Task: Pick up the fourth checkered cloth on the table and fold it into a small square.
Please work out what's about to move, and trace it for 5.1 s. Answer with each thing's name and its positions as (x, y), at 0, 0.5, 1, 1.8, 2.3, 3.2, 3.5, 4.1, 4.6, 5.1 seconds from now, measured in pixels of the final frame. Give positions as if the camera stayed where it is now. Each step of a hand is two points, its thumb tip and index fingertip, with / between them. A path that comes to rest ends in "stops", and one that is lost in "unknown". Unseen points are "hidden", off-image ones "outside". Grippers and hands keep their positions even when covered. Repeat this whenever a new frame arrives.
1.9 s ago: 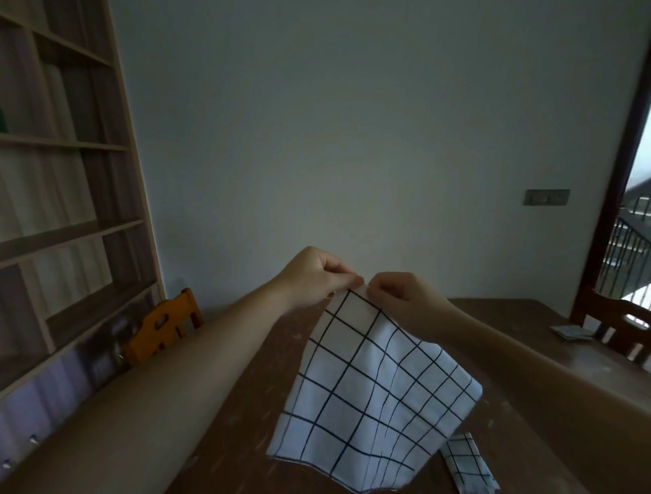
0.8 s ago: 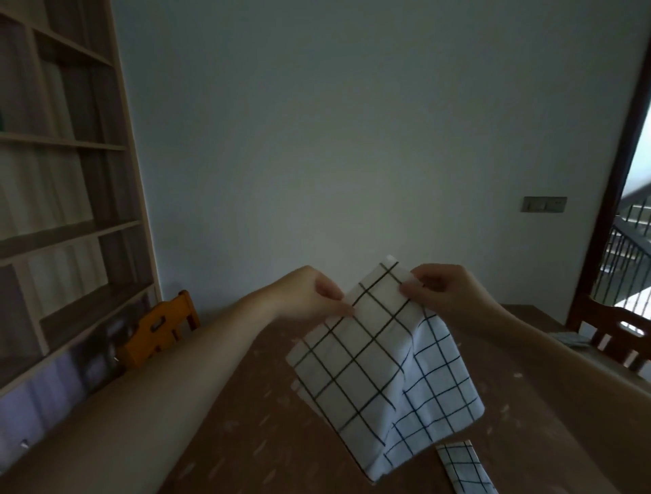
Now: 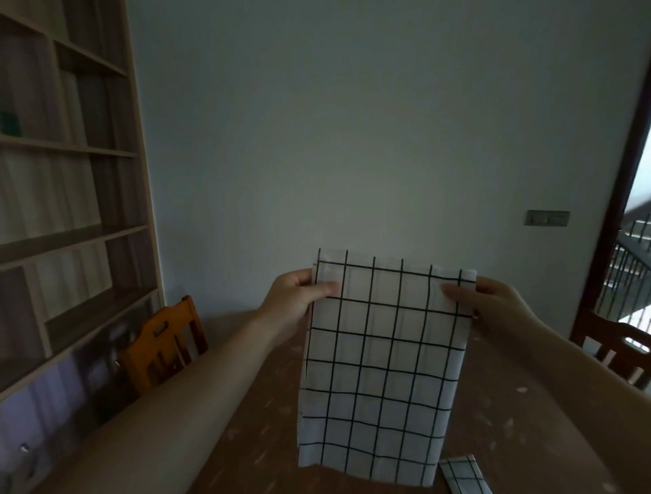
white checkered cloth: (386, 367) (390, 360) (393, 355) (394, 367) (417, 352) (408, 357) (405, 355) (401, 379) (408, 354) (396, 356)
left hand: (337, 287)/(339, 282) (339, 284)/(343, 275) (352, 305)/(357, 314) (351, 327)/(343, 335) (348, 324)/(359, 320) (339, 287)/(347, 306) (327, 287)/(337, 303) (398, 293)/(392, 307) (369, 284)/(376, 292) (364, 282)/(367, 287)
right hand: (443, 288)/(437, 289) (450, 275)/(446, 277) (480, 248)/(468, 268) (448, 345)/(442, 352) (479, 331)/(458, 329) (487, 312)/(481, 316) (485, 299)/(475, 302) (427, 316)/(442, 335) (452, 299)/(454, 312) (452, 288)/(450, 310)

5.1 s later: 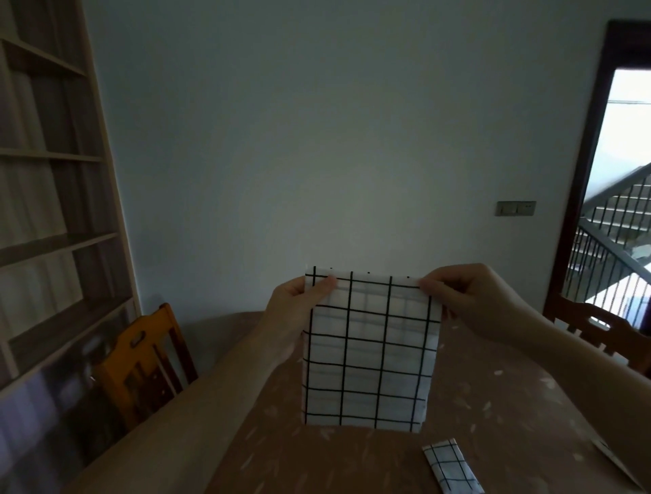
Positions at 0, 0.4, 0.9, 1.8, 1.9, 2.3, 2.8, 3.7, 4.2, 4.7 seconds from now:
white checkered cloth: (370, 349) (374, 361) (384, 382) (400, 356) (395, 370) (394, 368) (366, 319) (390, 338) (378, 384) (382, 393)
left hand: (337, 279)/(341, 283) (355, 285)/(359, 289) (361, 278)/(369, 291) (364, 315)/(340, 340) (370, 319)/(353, 345) (369, 318)/(332, 335) (328, 276)/(312, 312) (347, 301)/(348, 316) (382, 331)/(385, 330) (362, 342)/(361, 337)
right hand: (421, 279)/(420, 301) (388, 288)/(388, 283) (368, 276)/(389, 305) (406, 252)/(407, 275) (393, 256)/(397, 281) (391, 252)/(417, 278) (391, 322)/(386, 324) (430, 315)/(418, 319) (376, 308)/(378, 332) (377, 302)/(393, 334)

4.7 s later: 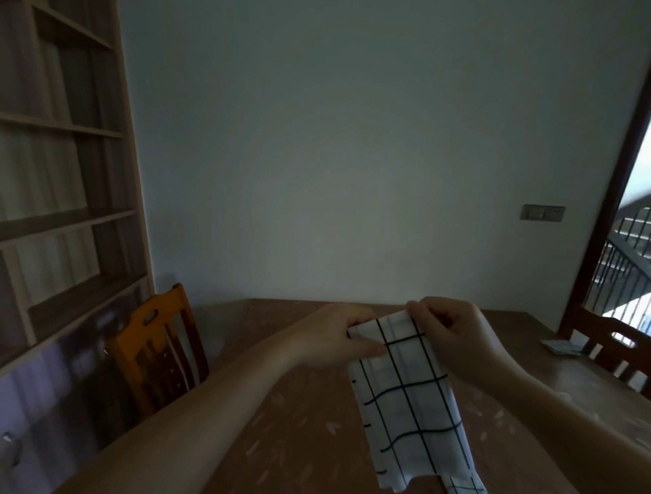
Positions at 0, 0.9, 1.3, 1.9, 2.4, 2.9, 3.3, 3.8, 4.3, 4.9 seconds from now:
white checkered cloth: (409, 399) (406, 394) (427, 397) (405, 362) (404, 366) (394, 335) (394, 366) (430, 382) (539, 443) (576, 437)
left hand: (389, 343)/(388, 337) (393, 326)/(375, 344) (401, 305)/(382, 331) (380, 265)/(375, 293) (366, 250)/(374, 282) (374, 326)/(381, 325) (352, 333)/(369, 337) (418, 355)/(405, 357) (517, 394)/(504, 381) (543, 354)/(533, 374)
right hand: (408, 302)/(425, 337) (399, 310)/(427, 340) (410, 311)/(437, 349) (422, 329)/(441, 376) (413, 321)/(439, 364) (422, 328)/(413, 338) (439, 352)/(402, 338) (468, 356)/(479, 386) (505, 362)/(513, 396) (531, 344)/(533, 371)

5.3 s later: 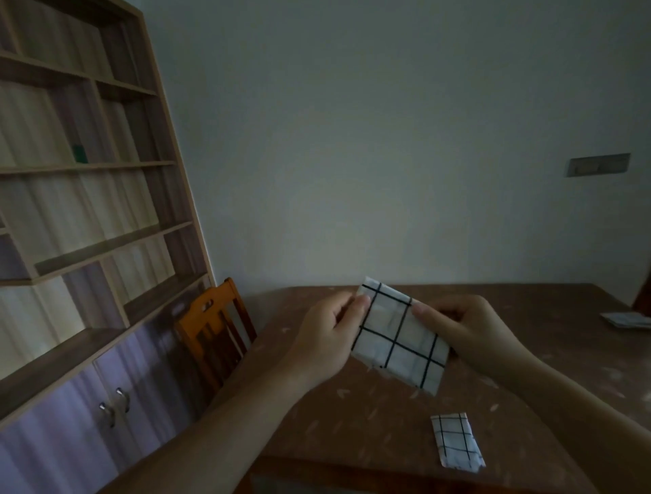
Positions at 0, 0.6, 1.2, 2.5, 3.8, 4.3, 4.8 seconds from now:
white checkered cloth: (400, 336) (382, 362) (326, 392) (278, 339) (271, 328) stops
left hand: (366, 294)/(359, 323) (363, 320)/(367, 334) (298, 393)/(300, 390) (266, 346)/(269, 342) (257, 331)/(254, 330) stops
right hand: (411, 305)/(413, 329) (403, 367)/(399, 371) (324, 339)/(342, 362) (286, 337)/(281, 340) (275, 329)/(282, 329) (276, 334)/(278, 328) (273, 334)/(275, 329)

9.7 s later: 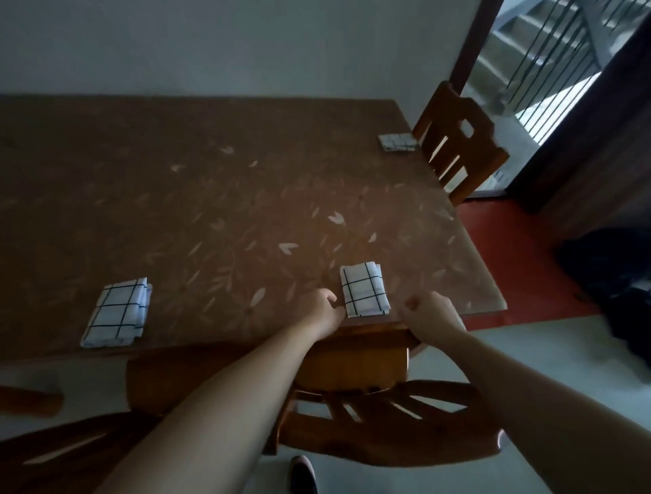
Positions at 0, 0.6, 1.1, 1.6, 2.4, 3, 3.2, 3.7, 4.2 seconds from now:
left hand: (345, 307)/(337, 300) (349, 301)/(344, 301) (340, 307)/(336, 304) (351, 285)/(341, 274) (633, 219)/(590, 188) (560, 136)/(534, 122) (529, 119)/(504, 108) (483, 105)/(461, 105) (429, 136)/(423, 145)
right hand: (405, 309)/(411, 326) (393, 304)/(390, 306) (383, 304)/(378, 309) (398, 279)/(398, 281) outside (605, 115)/(596, 99) (564, 93)/(553, 78) (489, 80)/(475, 76) (427, 115)/(414, 115)

